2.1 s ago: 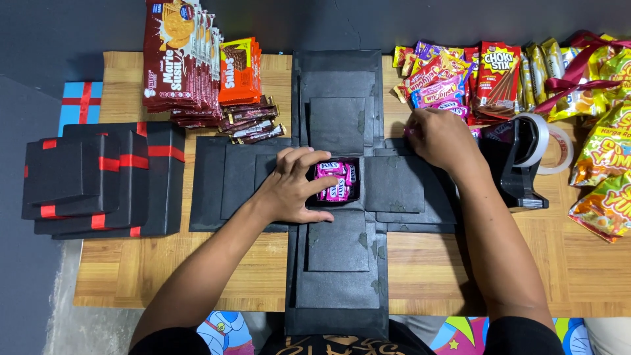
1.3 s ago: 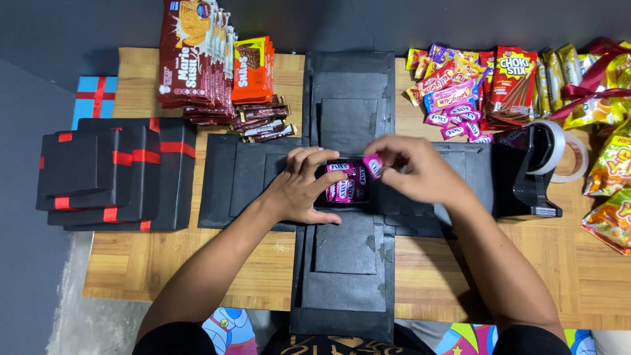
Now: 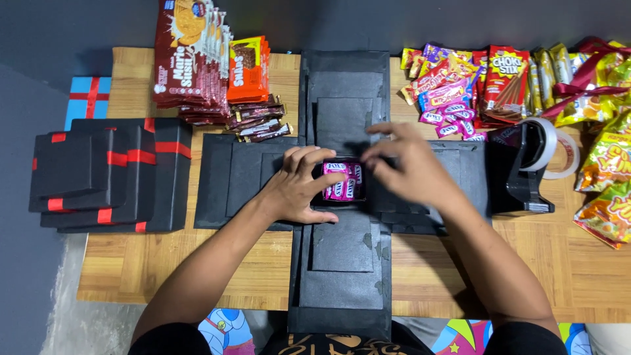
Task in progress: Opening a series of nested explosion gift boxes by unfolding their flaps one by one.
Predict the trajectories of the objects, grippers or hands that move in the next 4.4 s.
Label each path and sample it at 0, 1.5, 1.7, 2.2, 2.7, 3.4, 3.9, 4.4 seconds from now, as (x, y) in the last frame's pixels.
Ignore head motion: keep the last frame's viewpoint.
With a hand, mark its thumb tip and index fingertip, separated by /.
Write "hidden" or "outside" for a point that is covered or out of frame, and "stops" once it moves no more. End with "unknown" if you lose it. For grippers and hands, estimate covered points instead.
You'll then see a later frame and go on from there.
pink Fox's candy: (448, 129) (448, 129) (448, 129) (448, 129) (416, 145) (372, 167) (351, 178) (349, 189)
left hand: (338, 220)/(344, 177) (335, 213)/(323, 174) (336, 213)/(325, 173) (336, 214)/(329, 172) (335, 210)/(327, 171) (334, 215)/(330, 171) (338, 220)/(345, 178) (337, 218)/(337, 173)
right hand: (373, 164)/(366, 160) (353, 163)/(350, 164) (357, 165)/(352, 165) (356, 179)/(346, 174) (444, 138)/(434, 126) (379, 156)/(374, 150) (359, 167)/(353, 162) (356, 180)/(353, 176)

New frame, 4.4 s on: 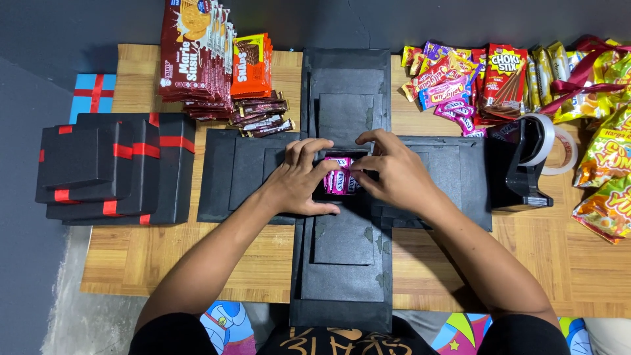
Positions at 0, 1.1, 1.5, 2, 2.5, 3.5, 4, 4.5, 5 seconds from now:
pink Fox's candy: (474, 132) hidden hidden (444, 118) (353, 166) (339, 179) (337, 180) hidden hidden
left hand: (339, 212)/(338, 167) (338, 203)/(331, 164) (337, 206)/(330, 162) (337, 202)/(332, 163) (338, 205)/(329, 164) (338, 203)/(333, 169) (337, 206)/(337, 171) (337, 203)/(341, 186) (339, 205)/(338, 181)
right hand: (358, 173)/(355, 169) (451, 123)/(454, 103) (457, 129)/(471, 126) (440, 124)/(436, 115) (362, 163)/(358, 154) (357, 188)/(352, 185) (355, 193)/(348, 193) (427, 140)/(418, 129) (421, 135)/(426, 125)

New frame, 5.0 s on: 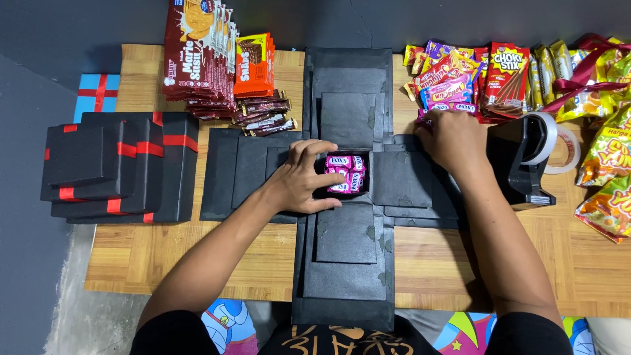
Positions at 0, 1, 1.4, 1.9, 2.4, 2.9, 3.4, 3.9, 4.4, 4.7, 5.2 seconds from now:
pink Fox's candy: (422, 122) (411, 125) (347, 168) hidden hidden hidden hidden hidden hidden hidden hidden
pink Fox's candy: (446, 119) (446, 119) (446, 119) (446, 119) (444, 118) (433, 134) (369, 166) (357, 176) (361, 177) hidden hidden
pink Fox's candy: hidden hidden (425, 117) (425, 117) (425, 117) (425, 117) (425, 117) (425, 117) (425, 117) (425, 118) (405, 129)
left hand: (341, 204)/(340, 180) (338, 204)/(335, 169) (338, 203)/(330, 168) (339, 204)/(337, 170) (337, 204)/(334, 170) (338, 205)/(334, 166) (343, 211)/(349, 179) (342, 211)/(348, 179) (342, 209)/(352, 173) (339, 208)/(346, 165) (338, 208)/(331, 169)
right hand: (422, 134)/(427, 124) (416, 132)/(412, 124) (355, 170)/(349, 166) (377, 152)/(370, 147) (449, 120)/(454, 113) (433, 129)/(425, 109) (372, 170)/(369, 160) (364, 167)/(364, 160) (375, 165)/(370, 155) (433, 128)/(427, 117) (411, 139)/(413, 127)

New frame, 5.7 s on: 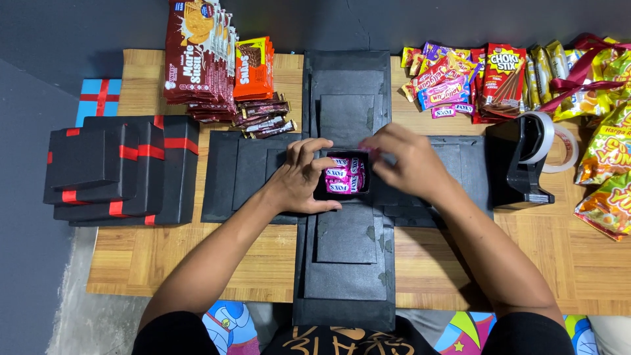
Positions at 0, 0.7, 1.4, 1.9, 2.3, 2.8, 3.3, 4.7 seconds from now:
pink Fox's candy: (443, 111) (443, 111) (443, 111) (429, 119) (401, 128) (341, 171) (342, 166) hidden
left hand: (339, 205)/(331, 168) (339, 205)/(333, 166) (341, 205)/(349, 170) (340, 205)/(351, 166) (339, 205)/(332, 167) (338, 206)/(331, 168) (340, 206)/(343, 167) (339, 207)/(341, 175)
right hand: (375, 158)/(363, 145) (370, 167)/(363, 163) (397, 140)/(385, 136) (431, 130)/(432, 117) (410, 128)/(404, 119) (354, 167)/(352, 165) (362, 157)/(355, 152) (439, 123)/(442, 121)

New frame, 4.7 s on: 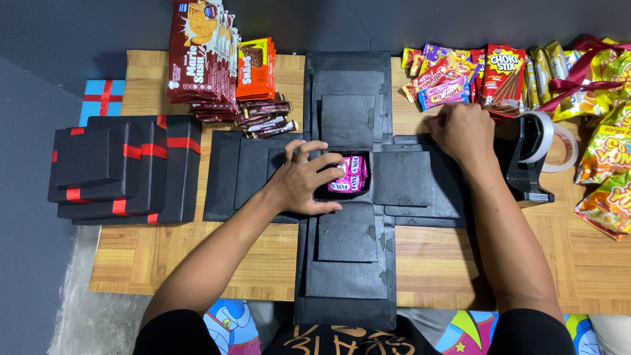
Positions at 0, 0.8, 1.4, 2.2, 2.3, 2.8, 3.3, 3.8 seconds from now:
left hand: (340, 208)/(343, 176) (341, 207)/(342, 176) (341, 206)/(342, 175) (340, 206)/(341, 177) (340, 205)/(340, 178) (338, 202)/(333, 169) (339, 199)/(334, 149) (342, 206)/(312, 169)
right hand: (440, 124)/(443, 123) (365, 159)/(366, 155) (354, 183)/(361, 182) (355, 180)/(354, 178) (357, 180)/(356, 176) (359, 178)/(352, 169) (358, 203)/(353, 126) (366, 205)/(377, 152)

